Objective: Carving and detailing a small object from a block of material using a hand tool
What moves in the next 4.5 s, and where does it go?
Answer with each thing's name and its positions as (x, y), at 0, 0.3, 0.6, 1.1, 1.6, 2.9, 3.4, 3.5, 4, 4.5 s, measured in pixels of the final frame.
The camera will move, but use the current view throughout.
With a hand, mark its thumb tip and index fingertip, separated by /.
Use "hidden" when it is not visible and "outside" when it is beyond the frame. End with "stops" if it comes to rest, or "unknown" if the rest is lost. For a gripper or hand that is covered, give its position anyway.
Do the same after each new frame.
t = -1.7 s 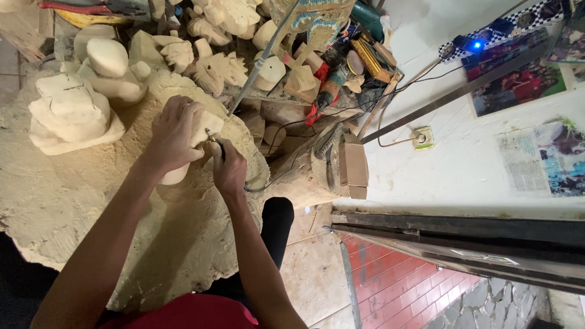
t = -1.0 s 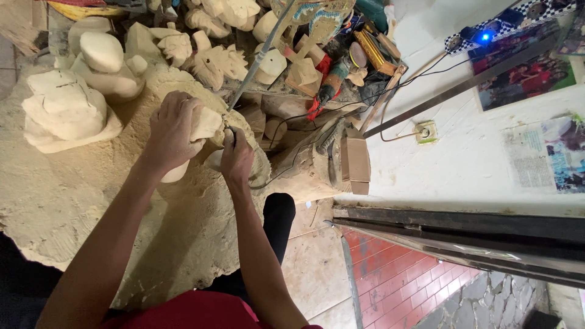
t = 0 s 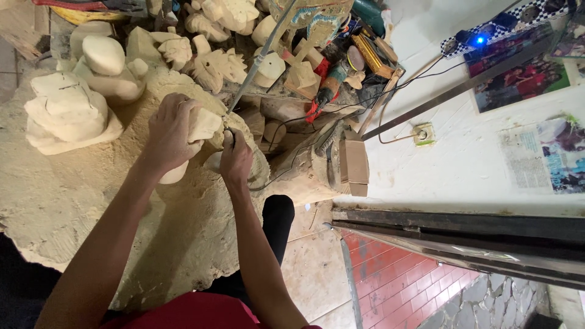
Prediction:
black corded rotary carving tool: (234, 145) (233, 146) (232, 147) (229, 149) (231, 148) (225, 154) (223, 156) (224, 155) (221, 157) (227, 152)
right hand: (229, 132)/(227, 133) (229, 133)/(226, 133) (226, 135)/(224, 134) (222, 137)/(221, 136) (225, 136)/(223, 136) (213, 142)/(216, 142) (213, 142)/(214, 147) (212, 143)/(214, 145) (212, 145)/(212, 145) (217, 139)/(218, 141)

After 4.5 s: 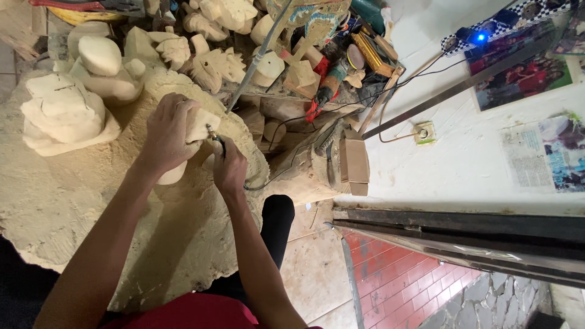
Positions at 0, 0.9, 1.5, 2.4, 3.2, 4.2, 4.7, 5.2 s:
left hand: (197, 138)/(198, 106) (198, 139)/(197, 106) (200, 141)/(197, 107) (202, 140)/(199, 106) (200, 141)/(200, 106) (200, 145)/(187, 103) (209, 145)/(196, 110) (200, 145)/(192, 106)
right hand: (215, 140)/(217, 142) (226, 134)/(226, 133) (225, 135)/(226, 133) (224, 136)/(225, 133) (214, 141)/(217, 140) (225, 141)/(224, 136) (225, 142)/(226, 137) (218, 147)/(218, 142)

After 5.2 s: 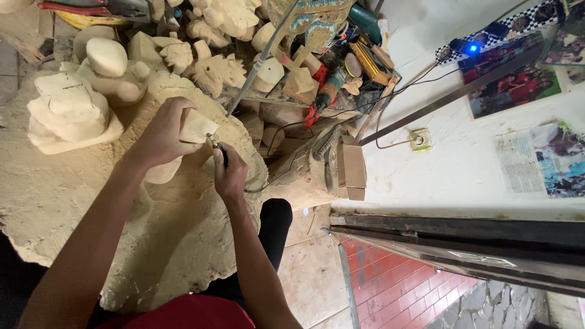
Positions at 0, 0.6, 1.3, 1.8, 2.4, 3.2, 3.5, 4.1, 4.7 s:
pale wooden carving block: (183, 140) (178, 137) (187, 139) (189, 138) (184, 139) (190, 138) (194, 140) stops

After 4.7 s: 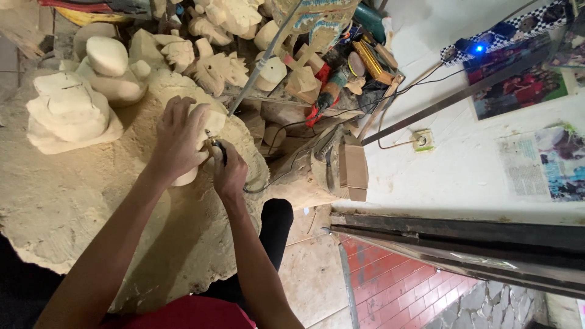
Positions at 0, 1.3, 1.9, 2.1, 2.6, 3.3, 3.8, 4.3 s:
left hand: (201, 142)/(206, 107) (204, 148)/(208, 107) (206, 149)/(208, 106) (207, 151)/(208, 107) (204, 154)/(209, 107) (204, 151)/(207, 109) (201, 148)/(207, 108) (199, 153)/(201, 106)

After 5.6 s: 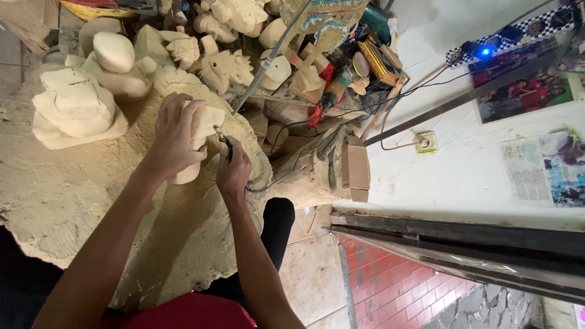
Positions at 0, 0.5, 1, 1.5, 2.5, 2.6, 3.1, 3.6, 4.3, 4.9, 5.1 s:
left hand: (203, 150)/(205, 102) (203, 150)/(203, 101) (204, 150)/(204, 102) (205, 147)/(200, 103) (201, 156)/(196, 103) (202, 153)/(197, 101) (201, 151)/(194, 103) (201, 152)/(190, 104) (205, 152)/(198, 99) stops

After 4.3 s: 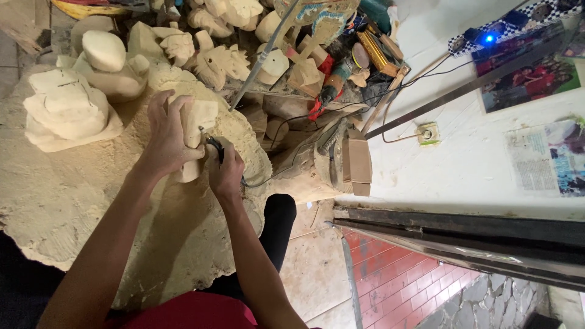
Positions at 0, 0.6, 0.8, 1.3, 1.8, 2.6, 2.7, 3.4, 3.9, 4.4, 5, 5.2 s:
pale wooden carving block: (192, 135) (193, 135) (192, 136) (191, 134) (191, 134) (180, 134) (181, 133) (185, 134) stops
left hand: (201, 150)/(192, 96) (202, 150)/(190, 99) (202, 149)/(190, 99) (200, 152)/(188, 99) (205, 155)/(182, 95) (195, 152)/(180, 94) (194, 153)/(179, 94) (197, 154)/(186, 98) stops
right hand: (209, 144)/(218, 139) (220, 137)/(225, 133) (215, 139)/(222, 134) (208, 146)/(216, 140) (216, 140)/(223, 135) (204, 143)/(209, 139) (204, 141)/(211, 136) (206, 141)/(212, 135) (218, 139)/(222, 136) (215, 141)/(217, 144) (209, 150)/(213, 151) (211, 143)/(216, 142)

